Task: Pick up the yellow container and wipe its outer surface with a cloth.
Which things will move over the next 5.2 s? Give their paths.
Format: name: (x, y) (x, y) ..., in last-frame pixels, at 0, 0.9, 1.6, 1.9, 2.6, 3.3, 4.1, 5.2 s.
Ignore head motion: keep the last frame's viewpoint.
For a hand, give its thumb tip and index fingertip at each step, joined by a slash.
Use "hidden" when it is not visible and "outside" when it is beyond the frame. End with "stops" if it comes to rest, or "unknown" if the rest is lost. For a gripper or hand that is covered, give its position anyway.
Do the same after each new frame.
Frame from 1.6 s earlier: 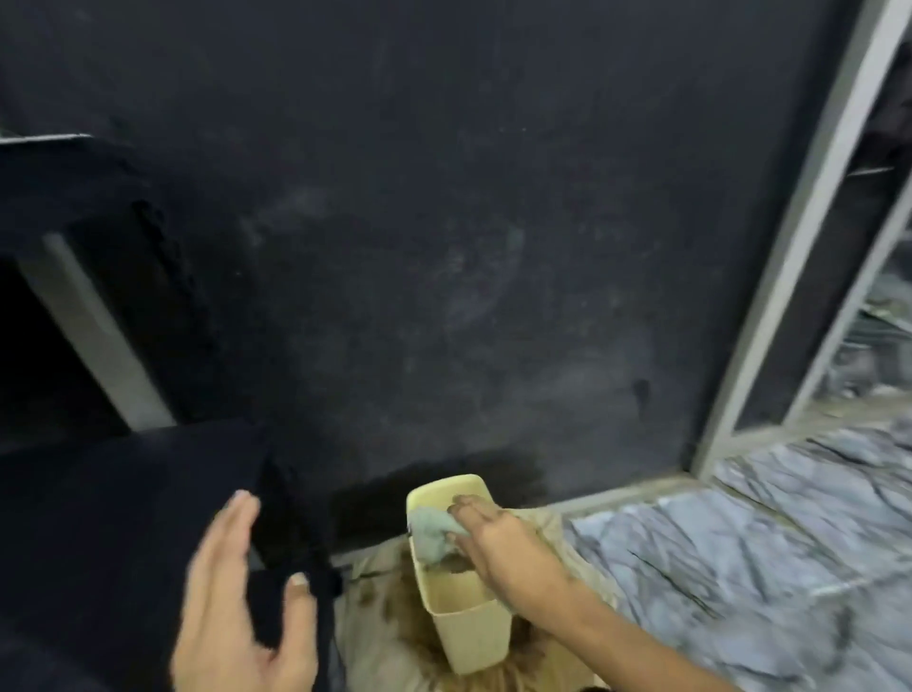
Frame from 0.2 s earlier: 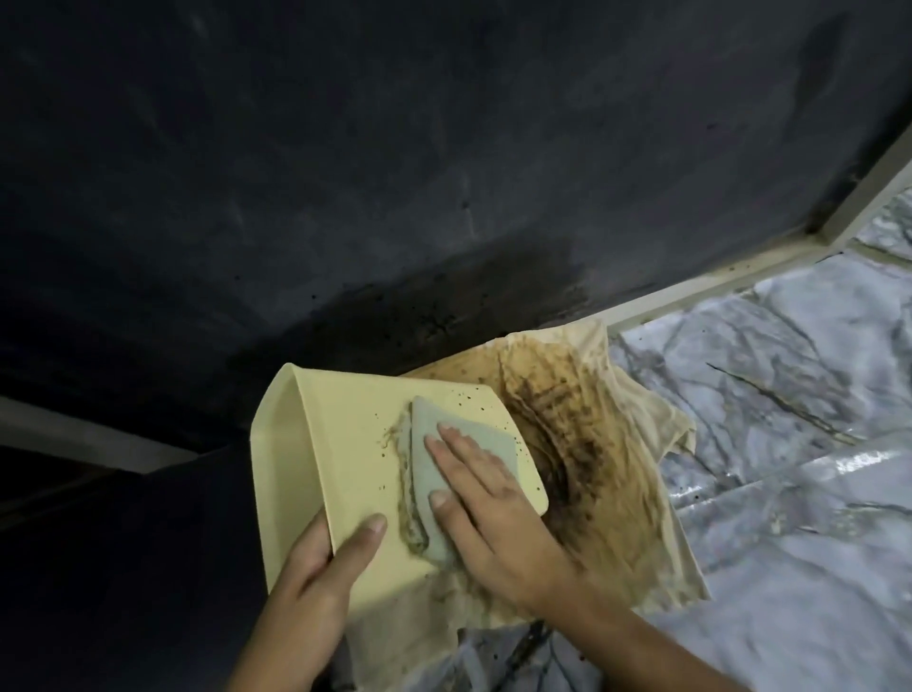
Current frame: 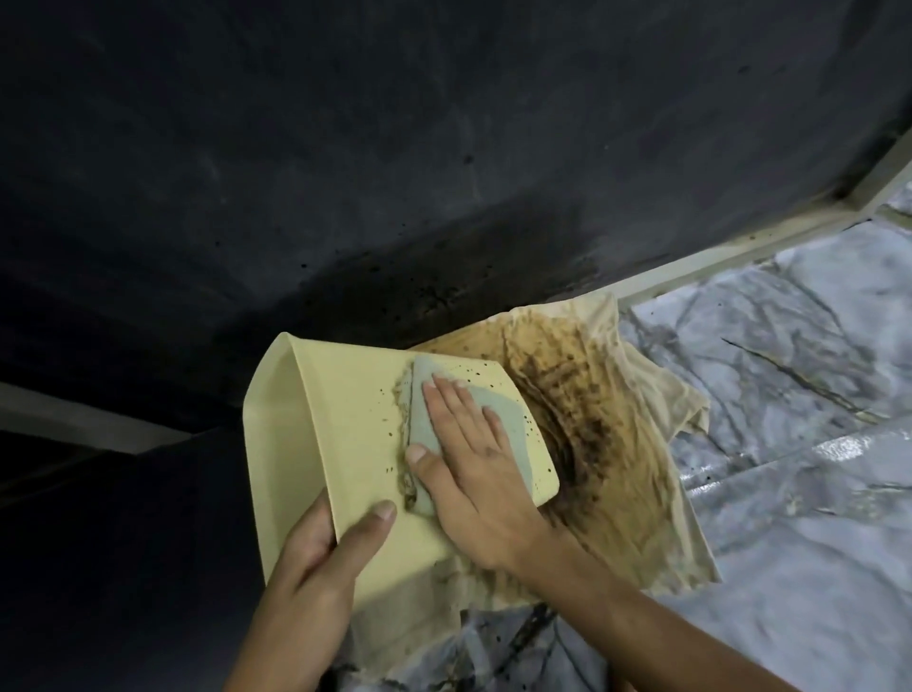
yellow plastic container: (382, 454) (440, 467) (439, 466) (449, 471) (437, 464) (480, 424) (473, 426) (476, 435)
pale green cleaning cloth: (459, 435) (503, 428) (490, 468) (447, 399) (547, 387) (699, 409) (464, 411) (445, 417)
left hand: (390, 508)/(403, 456) (390, 503)/(403, 482) (413, 493)/(417, 501) (420, 476)/(413, 480) (320, 327)/(362, 374) (384, 431)/(396, 418) (395, 477)/(411, 444) (389, 458)/(408, 444)
right hand: (419, 446)/(427, 379) (454, 430)/(456, 369) (445, 473)/(442, 408) (402, 401)/(402, 346) (551, 383)/(539, 368) (745, 378)/(697, 402) (389, 424)/(376, 369) (384, 419)/(379, 364)

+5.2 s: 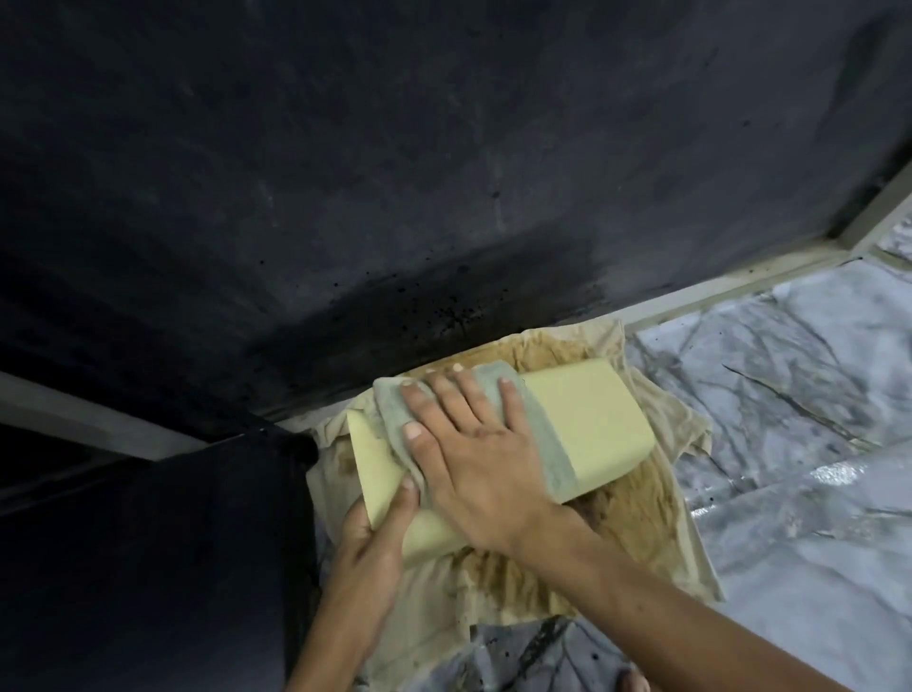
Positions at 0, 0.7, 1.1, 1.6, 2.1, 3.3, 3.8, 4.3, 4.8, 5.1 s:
yellow plastic container: (496, 449) (480, 459) (491, 473) (481, 456) (473, 462) (491, 455) (478, 468) (495, 476) (487, 413) (462, 427)
pale green cleaning cloth: (470, 431) (589, 404) (666, 434) (740, 464) (597, 441) (503, 464) (584, 437) (633, 431) (738, 426) (701, 418)
left hand: (419, 468)/(431, 456) (395, 382)/(421, 409) (398, 423)/(394, 428) (434, 509)/(428, 478) (440, 511)/(423, 477) (444, 505)/(444, 444) (455, 536)/(451, 475) (397, 360)/(412, 392) (402, 419)/(418, 399) (392, 453)/(400, 439)
right hand: (415, 430)/(408, 379) (601, 397)/(579, 363) (678, 391)/(648, 394) (811, 418)/(746, 406) (621, 407)/(580, 398) (467, 467)/(460, 404) (594, 437)/(588, 399) (649, 417)/(636, 411) (798, 396)/(742, 412) (757, 393)/(707, 420)

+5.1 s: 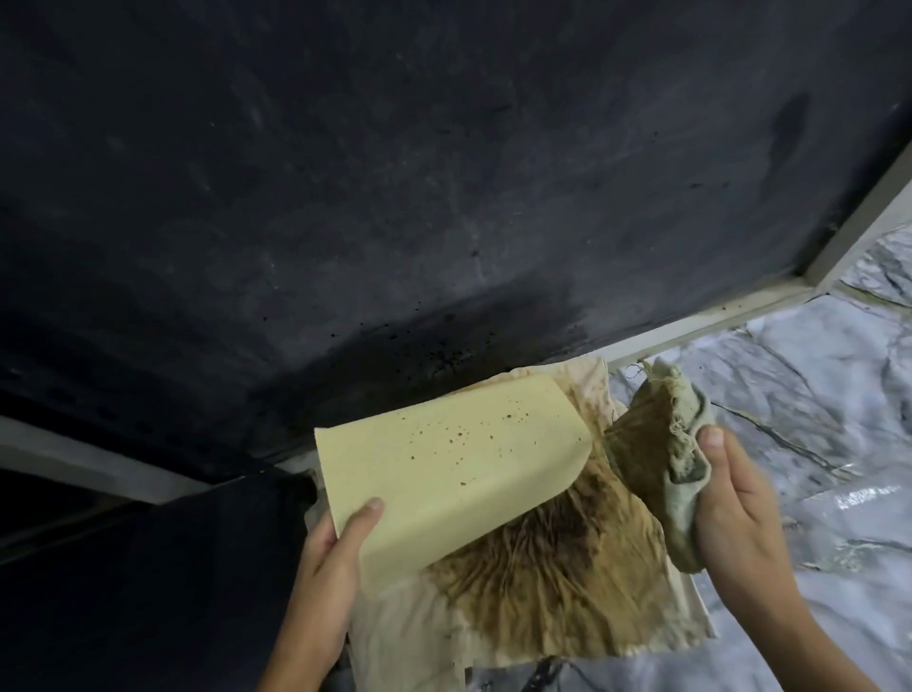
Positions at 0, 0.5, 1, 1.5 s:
yellow plastic container: (449, 468) (454, 475) (469, 464) (451, 467)
pale green cleaning cloth: (664, 457) (556, 436) (483, 439) (551, 425)
left hand: (383, 495)/(391, 480) (412, 501)/(417, 488) (414, 494)/(422, 473) (397, 481)/(398, 469)
right hand: (713, 432)/(669, 458) (585, 416)/(542, 431) (441, 437)/(435, 391) (518, 423)/(536, 378)

